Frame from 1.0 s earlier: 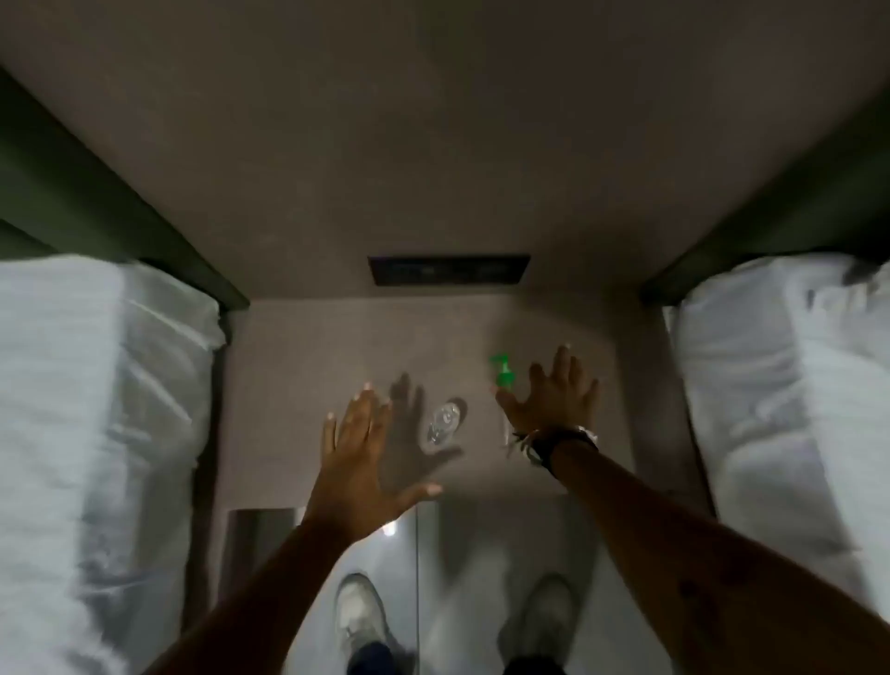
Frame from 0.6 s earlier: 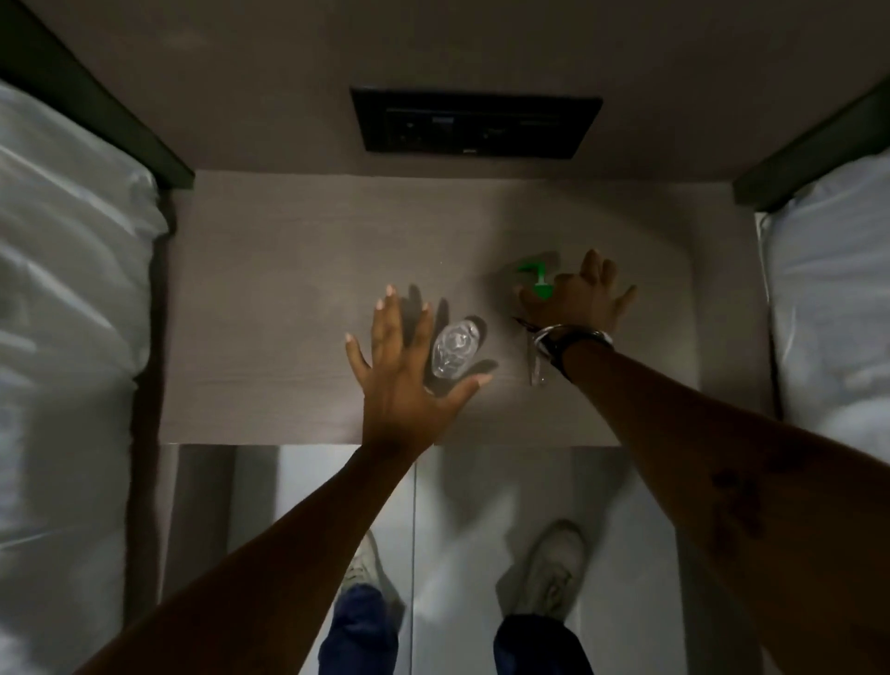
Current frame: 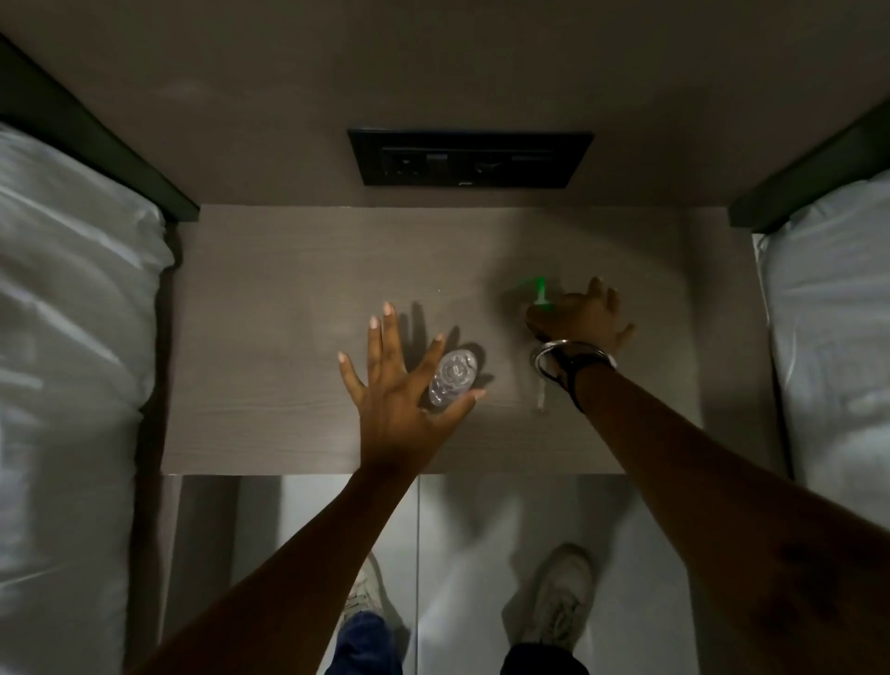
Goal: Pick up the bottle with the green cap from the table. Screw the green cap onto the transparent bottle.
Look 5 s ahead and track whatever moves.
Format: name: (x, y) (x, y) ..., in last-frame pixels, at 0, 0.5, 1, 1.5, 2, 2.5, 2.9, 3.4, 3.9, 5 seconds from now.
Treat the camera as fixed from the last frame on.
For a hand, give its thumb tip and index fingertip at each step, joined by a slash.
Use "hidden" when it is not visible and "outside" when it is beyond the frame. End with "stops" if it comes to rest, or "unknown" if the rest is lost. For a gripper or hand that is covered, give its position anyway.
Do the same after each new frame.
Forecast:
green pump cap with tube: (541, 299) (527, 269) (453, 356) (457, 375) (454, 363) (463, 362) (468, 362) (469, 363) (463, 365) (460, 358)
left hand: (479, 389)/(443, 327) (479, 392)/(440, 332) (473, 386)/(445, 350) (475, 385)/(442, 336) (464, 378)/(446, 346) (467, 378)/(446, 336) (469, 377)/(448, 337) (475, 382)/(455, 336) stops
right hand: (535, 308)/(551, 304) (507, 291)/(527, 263) (449, 373)/(461, 338) (472, 381)/(455, 343) (442, 392)/(455, 356) (431, 406)/(455, 339) (442, 397)/(460, 342) (458, 394)/(456, 332) (464, 381)/(463, 343) (471, 378)/(462, 328)

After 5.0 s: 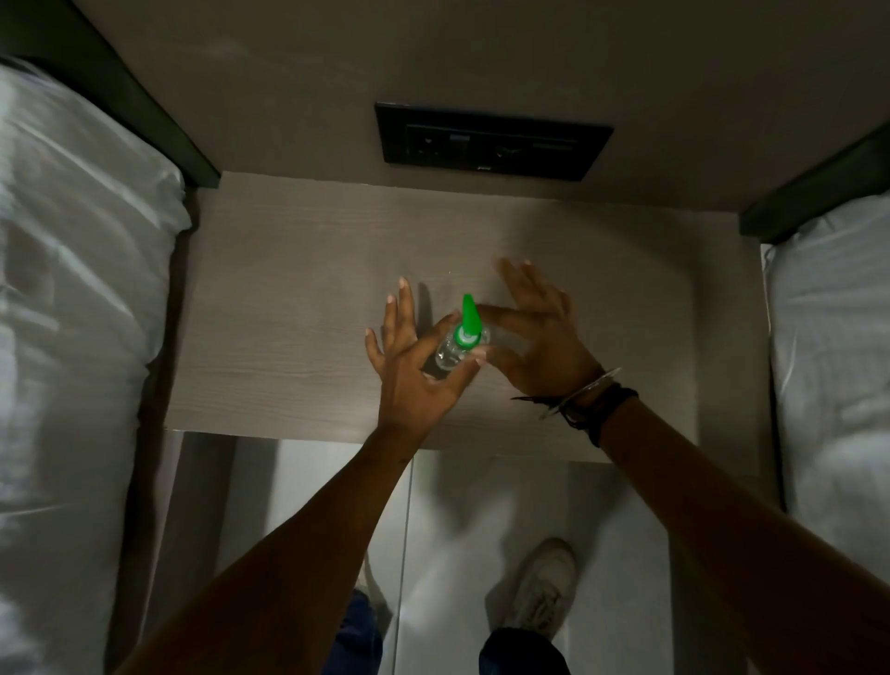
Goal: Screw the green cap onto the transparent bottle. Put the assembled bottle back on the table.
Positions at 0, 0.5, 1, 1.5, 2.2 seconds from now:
small transparent bottle: (456, 351) (457, 350) (460, 350) (461, 352) (473, 335)
green pump cap with tube: (469, 330) (471, 329) (473, 334) (477, 348) (483, 317)
left hand: (484, 354)/(465, 318) (482, 353)/(466, 319) (480, 361)/(472, 322) (477, 362)/(478, 319) (462, 349)/(465, 307)
right hand: (476, 353)/(472, 304) (477, 356)/(468, 322) (491, 338)/(488, 320) (450, 371)/(495, 360) (495, 342)/(510, 274)

